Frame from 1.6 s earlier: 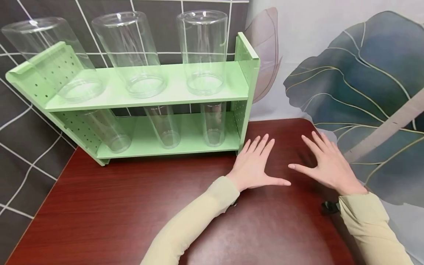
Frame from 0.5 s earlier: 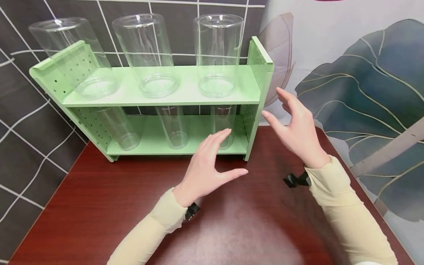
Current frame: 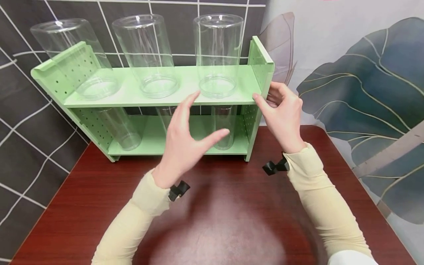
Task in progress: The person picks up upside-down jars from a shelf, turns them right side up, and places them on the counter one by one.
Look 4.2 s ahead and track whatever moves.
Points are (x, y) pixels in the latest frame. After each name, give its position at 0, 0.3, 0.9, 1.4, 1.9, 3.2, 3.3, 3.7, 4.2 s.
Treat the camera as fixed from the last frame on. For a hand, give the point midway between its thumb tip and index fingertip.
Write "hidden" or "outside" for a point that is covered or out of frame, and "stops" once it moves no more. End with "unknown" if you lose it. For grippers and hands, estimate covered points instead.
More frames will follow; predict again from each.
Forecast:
large clear plastic jar: (218, 56) (218, 56) (219, 56) (218, 52) (209, 57) (207, 149) (212, 155) (221, 173) (224, 183)
left hand: (216, 111) (208, 77) (215, 72) (216, 72) (208, 78) (204, 163) (204, 166) (212, 171) (224, 178)
right hand: (262, 89) (262, 91) (261, 90) (262, 91) (261, 90) (262, 92) (264, 96) (242, 158) (231, 186)

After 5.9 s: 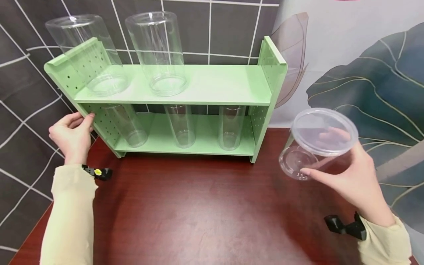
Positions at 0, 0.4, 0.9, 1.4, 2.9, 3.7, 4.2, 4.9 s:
large clear plastic jar: (315, 146) (321, 129) (295, 131) stops
large clear plastic jar: (158, 54) (158, 54) (158, 54) (158, 54) (158, 54) (158, 54) (160, 50) (175, 61)
right hand: (320, 151) (326, 134) (300, 133) (297, 132) (197, 82) (172, 66) (174, 66) (185, 81)

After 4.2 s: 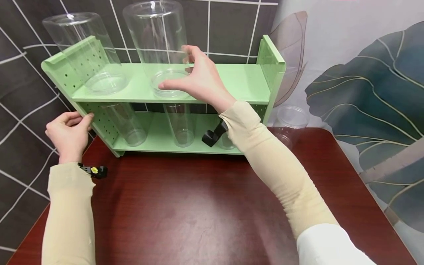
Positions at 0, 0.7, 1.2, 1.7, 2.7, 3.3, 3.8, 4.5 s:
large clear plastic jar: (159, 49) (173, 60) (196, 110) (225, 149) (231, 169) (233, 173) (233, 175) (187, 157)
left hand: (89, 112) (89, 113) (89, 113) (89, 113) (157, 129) (228, 175) (229, 177) (187, 162)
right hand: (172, 65) (184, 79) (204, 131) (234, 167) (246, 170) (238, 169) (238, 152) (267, 112)

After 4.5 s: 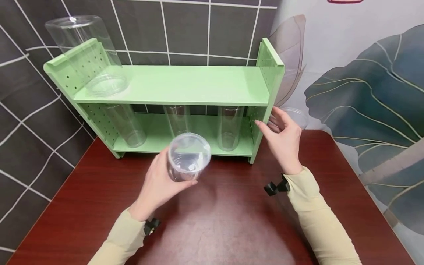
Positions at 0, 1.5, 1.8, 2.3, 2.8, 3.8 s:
large clear plastic jar: (187, 158) (88, 161) stops
left hand: (187, 163) (89, 166) (75, 152) (83, 104) (97, 74) (101, 74)

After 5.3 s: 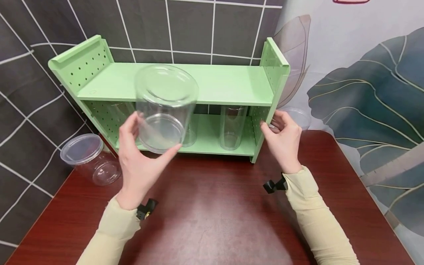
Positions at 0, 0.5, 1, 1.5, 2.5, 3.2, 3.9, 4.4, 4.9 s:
large clear plastic jar: (165, 109) (214, 153) (226, 179) (224, 187) (227, 177) (230, 175) (276, 146) (335, 118) (362, 106)
left hand: (161, 129) (204, 160) (222, 181) (226, 188) (108, 115) (93, 107) stops
right hand: (268, 116) (277, 122) (236, 179) (232, 185) (235, 183) (239, 180) (278, 153) (333, 129) (362, 115)

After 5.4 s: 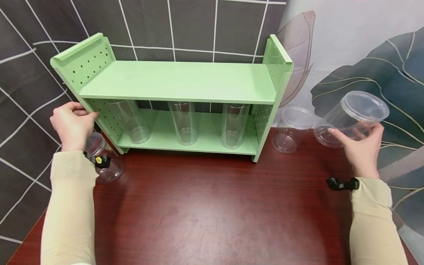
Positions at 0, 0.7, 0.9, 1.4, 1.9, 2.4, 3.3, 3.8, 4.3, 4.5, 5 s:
large clear plastic jar: (350, 119) (327, 132) stops
slim clear plastic jar: (234, 124) (234, 124) (234, 124) (234, 124) (234, 124) (234, 124) (234, 124) (234, 124) (234, 125) (233, 126) (228, 137)
left hand: (94, 108) (94, 108) (94, 108) (94, 109) (94, 108) (95, 108) (95, 108) (96, 108) (95, 108) (95, 108) (84, 95)
right hand: (353, 125) (334, 133) (334, 132) (357, 111) (347, 100) (287, 122) (239, 140) (237, 130) (236, 132) (236, 135) (236, 148)

